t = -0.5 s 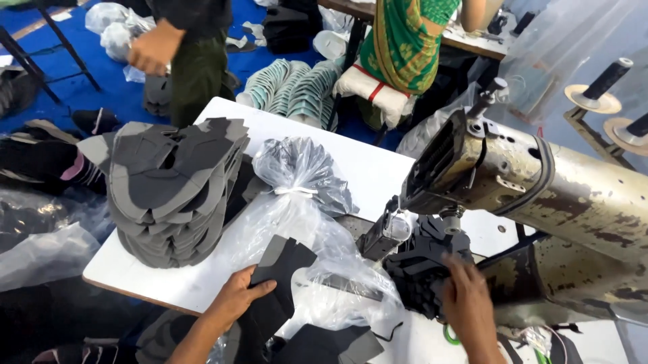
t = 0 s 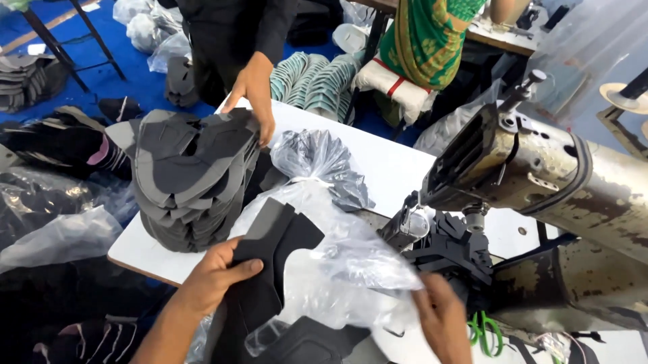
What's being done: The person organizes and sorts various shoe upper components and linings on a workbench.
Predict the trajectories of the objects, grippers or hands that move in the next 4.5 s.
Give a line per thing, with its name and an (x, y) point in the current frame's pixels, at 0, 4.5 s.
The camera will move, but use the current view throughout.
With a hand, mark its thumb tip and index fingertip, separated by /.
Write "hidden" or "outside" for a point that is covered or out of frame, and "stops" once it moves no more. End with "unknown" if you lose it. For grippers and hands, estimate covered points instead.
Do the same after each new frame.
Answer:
clear plastic bag of grey pieces: (329, 238) (381, 285)
left hand: (259, 265)/(269, 250) (281, 332)/(285, 315)

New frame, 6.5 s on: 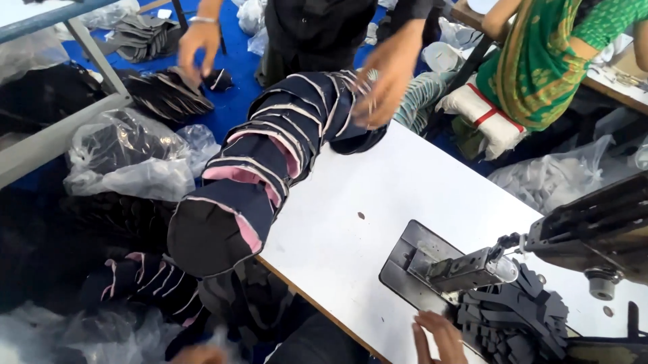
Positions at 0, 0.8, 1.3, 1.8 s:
stack of navy shoe uppers with pink lining: (271, 152) (286, 174) (311, 178) (325, 186)
left hand: (226, 347)/(229, 334) (288, 212)/(276, 205) (315, 258)/(310, 237) (325, 259)/(315, 231)
right hand: (421, 323)/(423, 319) (344, 95)/(356, 73) (342, 124)/(349, 108) (401, 135)/(413, 120)

